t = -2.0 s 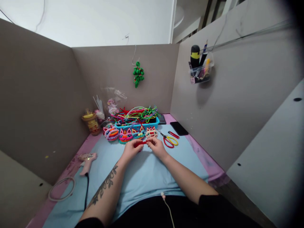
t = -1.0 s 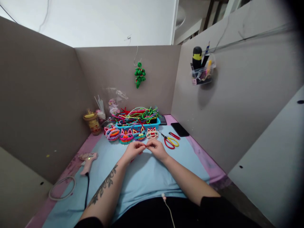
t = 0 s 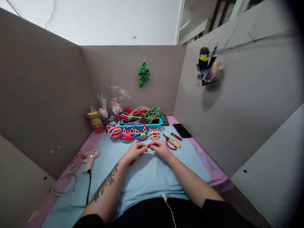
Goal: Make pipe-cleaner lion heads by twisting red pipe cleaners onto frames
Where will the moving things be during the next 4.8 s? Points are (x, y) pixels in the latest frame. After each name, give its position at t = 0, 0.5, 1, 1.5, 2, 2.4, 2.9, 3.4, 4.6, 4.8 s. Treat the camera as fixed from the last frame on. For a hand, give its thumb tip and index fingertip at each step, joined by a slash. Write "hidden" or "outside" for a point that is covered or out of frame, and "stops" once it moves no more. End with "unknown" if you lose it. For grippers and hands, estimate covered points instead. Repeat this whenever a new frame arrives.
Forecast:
red twisted pipe cleaner: (145, 149) (127, 135) (104, 137) (103, 139) (90, 146) (92, 147) (95, 148) (96, 146) (100, 140) (108, 136)
pink and purple lion head: (114, 132) (114, 132) (114, 132) (114, 132) (114, 132) (114, 132) (114, 136) (107, 130) (108, 126) (113, 129)
left hand: (148, 148)/(148, 150) (128, 133)/(128, 131) (103, 136)/(104, 133) (102, 137)/(103, 135) (92, 142)/(91, 142) (98, 143)/(96, 143) (98, 144)/(98, 144) (100, 139)/(100, 140) (110, 133)/(109, 132) (104, 132)/(116, 131)
right hand: (151, 147)/(149, 146) (158, 137)/(155, 137) (142, 117)/(144, 122) (128, 119)/(132, 125) (129, 125)/(134, 126) (115, 125)/(111, 124) (113, 129)/(111, 128) (109, 123)/(107, 121) (111, 116)/(107, 115) (111, 116)/(106, 116)

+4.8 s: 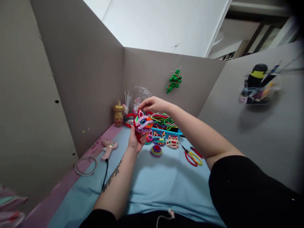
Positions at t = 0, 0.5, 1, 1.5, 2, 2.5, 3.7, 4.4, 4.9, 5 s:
red twisted pipe cleaner: (134, 129) (126, 136) (106, 134) (109, 134) (110, 135) (111, 135) (159, 145) (153, 149) (159, 147) (160, 147)
pink and purple lion head: (143, 123) (133, 120) (131, 131) (132, 129) (135, 130) stops
left hand: (133, 124)/(142, 127) (114, 132)/(122, 130) (103, 132)/(107, 131) (107, 132)/(110, 132) (109, 132)/(111, 132) (108, 132)/(111, 132) (158, 143)/(157, 141) (150, 147)/(151, 146) (158, 150)/(156, 149) (159, 150)/(157, 148)
right hand: (144, 111)/(139, 110) (137, 112)/(134, 112) (132, 123)/(130, 121) (133, 122)/(131, 121) (136, 122)/(134, 122) (136, 119)/(134, 119) (162, 148)/(160, 145) (160, 149)/(156, 148) (163, 148)/(160, 146) (164, 148)/(162, 146)

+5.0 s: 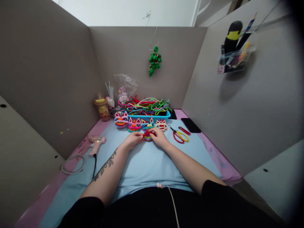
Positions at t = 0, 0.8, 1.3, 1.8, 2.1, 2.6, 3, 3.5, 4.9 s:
red twisted pipe cleaner: (147, 134) (149, 132) (148, 131) (148, 131) (149, 129) (145, 126) (145, 126) (144, 126) (145, 129)
rainbow striped dome frame: (148, 137) (145, 130) (149, 127) (149, 127) (145, 130) (143, 130) (143, 130) (144, 130) (141, 132)
left hand: (146, 137)/(144, 136) (147, 133)/(144, 129) (149, 135)/(146, 129) (149, 134)/(147, 130) (143, 129)/(141, 128) (137, 127)/(138, 125) (137, 127)/(138, 124) (139, 127)/(139, 126) (137, 129)/(137, 126)
right hand: (151, 134)/(148, 132) (149, 134)/(148, 130) (151, 132)/(149, 131) (151, 132)/(148, 131) (152, 131)/(151, 128) (153, 129)/(151, 127) (152, 130)/(149, 128) (152, 130)/(150, 129) (148, 134)/(147, 130)

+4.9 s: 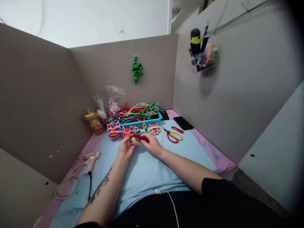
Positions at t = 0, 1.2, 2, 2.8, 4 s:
left hand: (130, 137)/(130, 135) (131, 136)/(130, 135) (136, 136)/(133, 132) (141, 138)/(136, 134) (133, 136)/(134, 132)
right hand: (142, 141)/(140, 137) (142, 141)/(142, 141) (142, 137)/(144, 138) (143, 139)/(144, 140) (146, 134)/(145, 134)

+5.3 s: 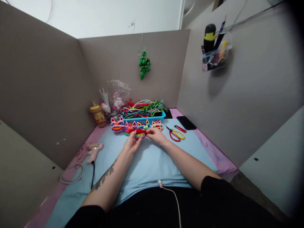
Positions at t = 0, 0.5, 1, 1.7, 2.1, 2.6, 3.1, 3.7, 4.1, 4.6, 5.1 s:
left hand: (136, 131)/(136, 129) (137, 131)/(137, 130) (134, 130)/(136, 128) (134, 130)/(137, 128) (134, 130)/(138, 129) (135, 130)/(139, 128) (133, 130)/(137, 129) (133, 130)/(136, 128) (138, 131)/(134, 130) (142, 132)/(136, 131) (143, 133)/(140, 131)
right hand: (146, 136)/(146, 134) (147, 137)/(148, 136) (146, 134)/(148, 134) (146, 132)/(147, 132) (145, 134)/(147, 133) (147, 133)/(145, 132) (145, 133)/(143, 134) (146, 133)/(144, 131) (144, 133)/(140, 131) (144, 134)/(142, 134) (146, 132)/(145, 132)

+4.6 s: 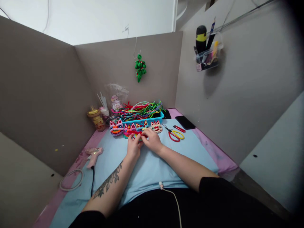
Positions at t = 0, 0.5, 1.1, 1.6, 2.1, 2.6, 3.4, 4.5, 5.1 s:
left hand: (141, 134)/(135, 133) (142, 135)/(139, 133) (142, 135)/(136, 134) (141, 134)/(137, 134) (133, 132)/(134, 131) (140, 134)/(138, 134) (141, 134)/(138, 134) (142, 135)/(140, 135) (143, 136)/(139, 134)

